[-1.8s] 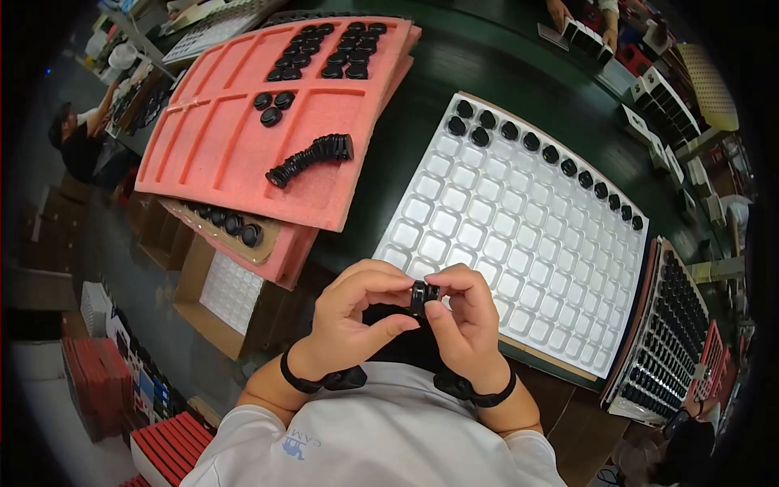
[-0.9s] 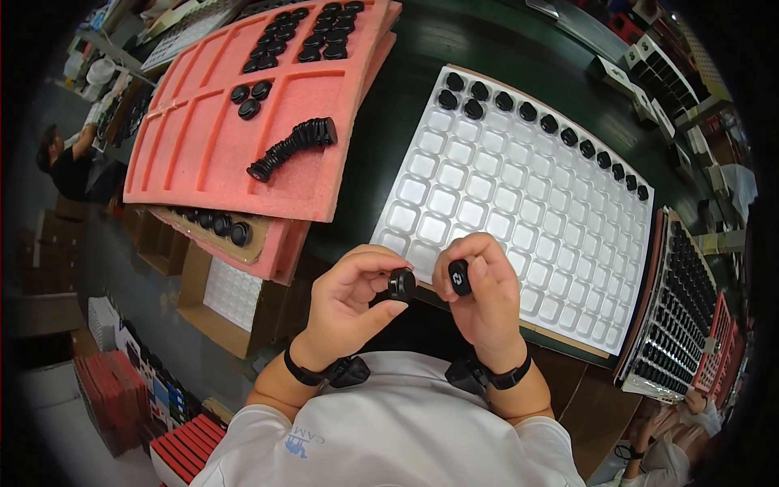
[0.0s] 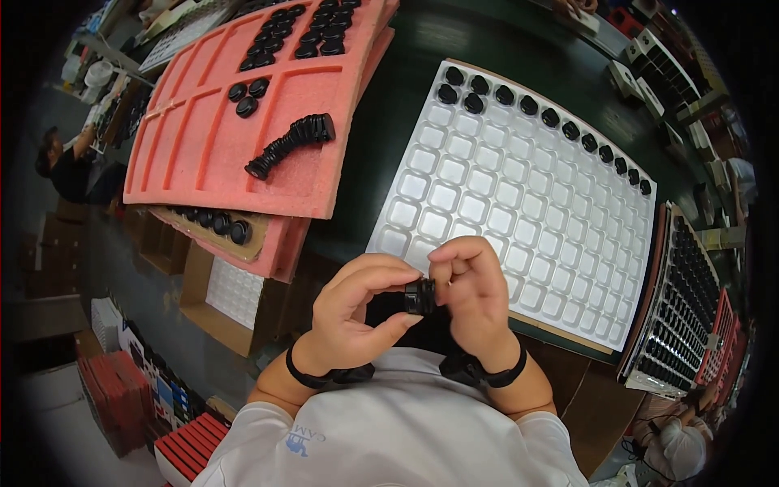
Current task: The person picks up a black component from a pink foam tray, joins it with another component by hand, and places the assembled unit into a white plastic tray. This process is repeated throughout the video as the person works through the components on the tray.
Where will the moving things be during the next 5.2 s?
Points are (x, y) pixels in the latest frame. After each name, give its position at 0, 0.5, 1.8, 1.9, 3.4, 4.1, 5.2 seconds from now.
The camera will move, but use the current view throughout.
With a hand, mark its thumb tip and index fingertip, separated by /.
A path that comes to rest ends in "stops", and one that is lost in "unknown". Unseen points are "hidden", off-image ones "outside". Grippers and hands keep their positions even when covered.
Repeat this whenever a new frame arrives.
round black housing: (414, 297) (414, 298) (489, 168) (490, 168) (514, 138) stops
flat black cap with logo: (427, 296) (427, 290) (489, 165) (490, 166) (514, 137) stops
round black housing: (246, 107) (246, 107) (246, 107) (246, 107) (337, 144) (420, 293) (413, 294)
flat black cap with logo: hidden hidden hidden hidden (497, 252) (434, 293) (439, 292)
left hand: (414, 319)/(415, 274) (414, 319)/(412, 273) (413, 306)/(416, 286) (414, 307)/(418, 288) (335, 157)/(337, 137) (405, 315)/(404, 280) (409, 310)/(415, 271)
right hand: (439, 280)/(424, 262) (444, 284)/(430, 256) (488, 168)/(497, 162) (489, 171)/(498, 164) (515, 237)/(486, 234) (419, 305)/(436, 283) (435, 281)/(434, 259)

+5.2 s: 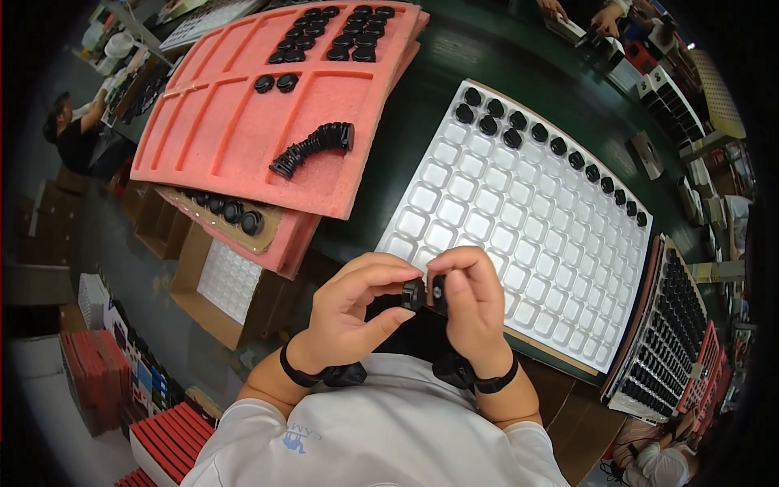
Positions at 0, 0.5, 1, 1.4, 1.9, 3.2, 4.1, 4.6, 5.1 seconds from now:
round black housing: (413, 295) (415, 301) (411, 296) (419, 281) (521, 168) (536, 150) stops
flat black cap with logo: (438, 292) (438, 300) (424, 296) (430, 283) (527, 166) (536, 149) stops
round black housing: (264, 83) (264, 83) (264, 83) (264, 83) (264, 83) (264, 83) (254, 86) (385, 276) (416, 295)
flat black cap with logo: hidden hidden hidden hidden hidden hidden (449, 213) (418, 291) (430, 294)
left hand: (409, 311)/(415, 271) (412, 319)/(417, 278) (410, 316)/(415, 272) (412, 305)/(412, 260) (429, 275)/(433, 248) (248, 114)/(250, 105) (252, 100)/(249, 85) (380, 288)/(385, 260) (411, 308)/(415, 271)
right hand: (435, 281)/(434, 259) (435, 288)/(434, 267) (446, 296)/(437, 269) (426, 303)/(433, 272) (527, 175)/(530, 161) (368, 156)/(358, 126) (450, 212)/(433, 196) (410, 311)/(414, 275) (423, 301)/(433, 273)

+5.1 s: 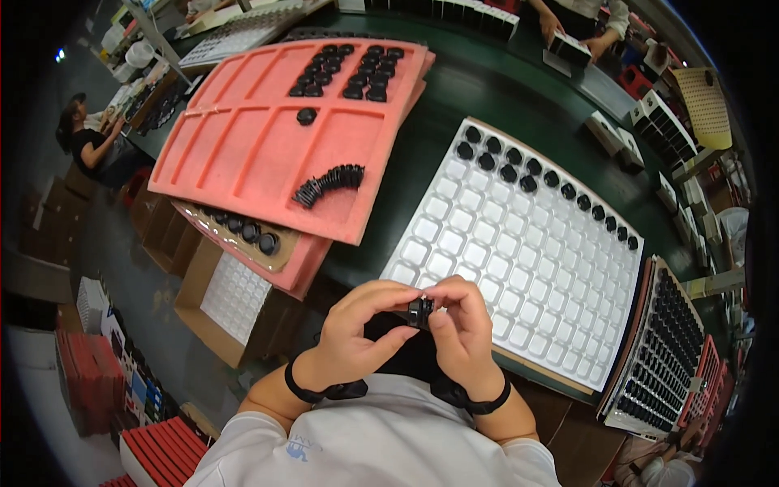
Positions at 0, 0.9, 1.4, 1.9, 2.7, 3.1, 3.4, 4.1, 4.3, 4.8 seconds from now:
round black housing: (415, 313) (418, 311) (415, 313) (410, 310) (466, 264) (552, 198) stops
flat black cap with logo: (427, 312) (430, 304) (425, 310) (439, 306) (474, 263) (554, 196) stops
left hand: (410, 324)/(414, 290) (417, 331)/(414, 291) (411, 331)/(412, 292) (409, 330)/(409, 291) (432, 296)/(435, 267) (432, 293)/(439, 276) (431, 291)/(440, 276) (337, 283)/(346, 264) (281, 185)/(280, 173) (305, 120)/(298, 115)
right hand: (421, 318)/(430, 292) (440, 301)/(428, 287) (431, 300)/(426, 286) (433, 302)/(428, 283) (479, 277)/(481, 256) (552, 201)/(559, 195) (548, 198)/(554, 188) (371, 184)/(375, 161) (366, 185)/(369, 166) (405, 203)/(398, 182)

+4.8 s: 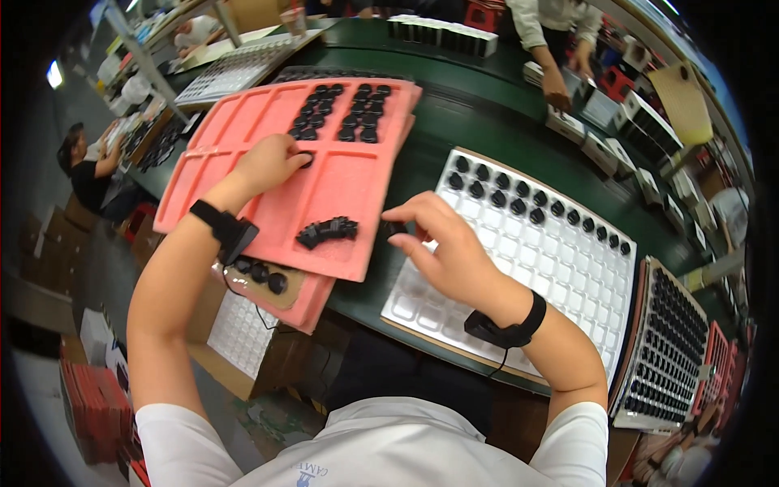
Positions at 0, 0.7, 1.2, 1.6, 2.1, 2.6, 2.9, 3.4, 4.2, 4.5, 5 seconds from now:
round black housing: (304, 158) (382, 328) (419, 330) (429, 336) (420, 335) (425, 339) (426, 342) (428, 341) (427, 337) (431, 332) (534, 265)
flat black cap with logo: (398, 228) (416, 336) (454, 329) (445, 331) (464, 331) (444, 335) (450, 336) (442, 339) (440, 335) (443, 331) (541, 263)
left hand: (301, 161)/(294, 156) (375, 333)/(376, 314) (422, 351)/(410, 327) (429, 359)/(419, 319) (413, 351)/(417, 316) (425, 356)/(421, 320) (425, 359)/(422, 324) (427, 361)/(425, 326) (427, 359)/(420, 322) (427, 352)/(425, 316) (438, 314)/(441, 295)
right hand: (400, 240)/(393, 220) (398, 348)/(403, 322) (435, 341)/(445, 322) (433, 343)/(441, 324) (467, 319)/(446, 316) (439, 332)/(432, 313) (442, 332)/(432, 315) (452, 331)/(437, 318) (445, 343)/(443, 320) (435, 349)/(441, 325) (538, 270)/(544, 260)

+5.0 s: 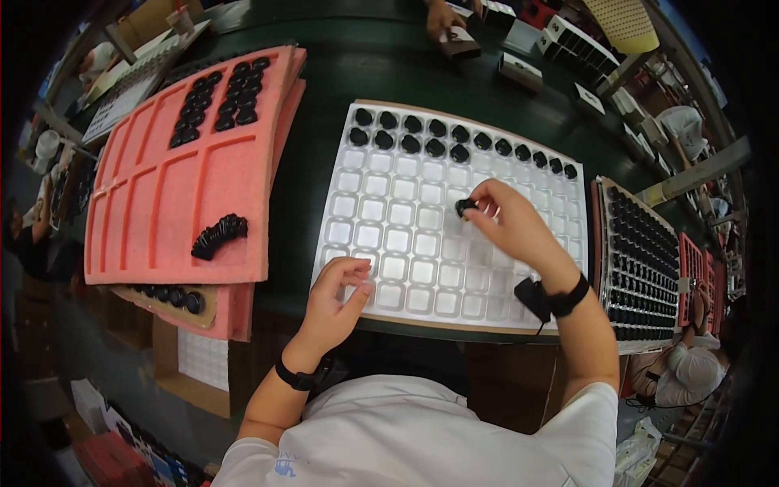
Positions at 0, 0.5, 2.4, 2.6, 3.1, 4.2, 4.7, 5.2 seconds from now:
round black housing: (464, 209) (481, 161) stops
flat black cap with logo: (470, 207) (483, 158) stops
right hand: (471, 214)/(476, 200) (484, 161)/(491, 149) (253, 236)/(241, 202) (253, 240)/(240, 206) (253, 243)/(239, 209) (255, 239)/(239, 210) stops

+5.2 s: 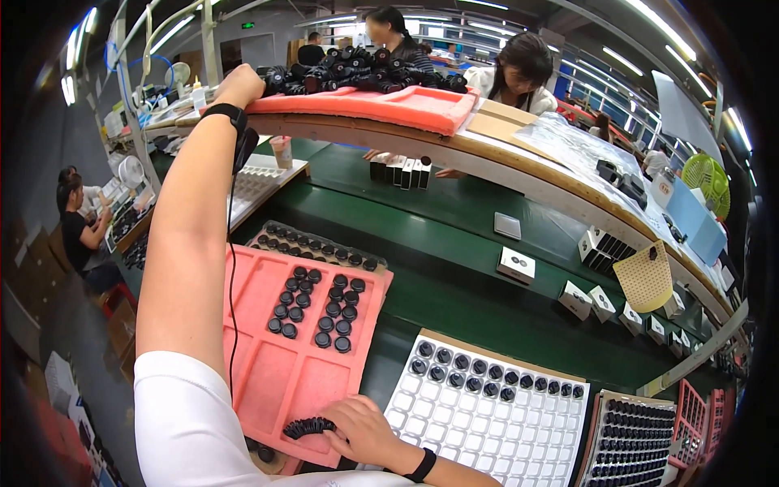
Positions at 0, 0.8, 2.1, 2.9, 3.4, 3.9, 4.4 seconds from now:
curved stack of black caps: (308, 426) (307, 426) (303, 405) (319, 421) (315, 397) (325, 404) (333, 410)
stack of black caps: hidden (193, 154) (233, 407) (273, 392) (284, 392) (301, 395) (306, 394)
left hand: (255, 84)/(248, 81) (177, 134)/(207, 131) (227, 397)/(236, 381) (264, 393)/(257, 365) (282, 401)/(274, 379) (305, 404)/(302, 384) (302, 407)/(304, 382)
right hand: (330, 432)/(325, 413) (332, 429)/(326, 412) (308, 413)/(309, 395) (307, 405)/(312, 397) (323, 398)/(329, 382) (325, 407)/(327, 387) (367, 415)/(370, 403)

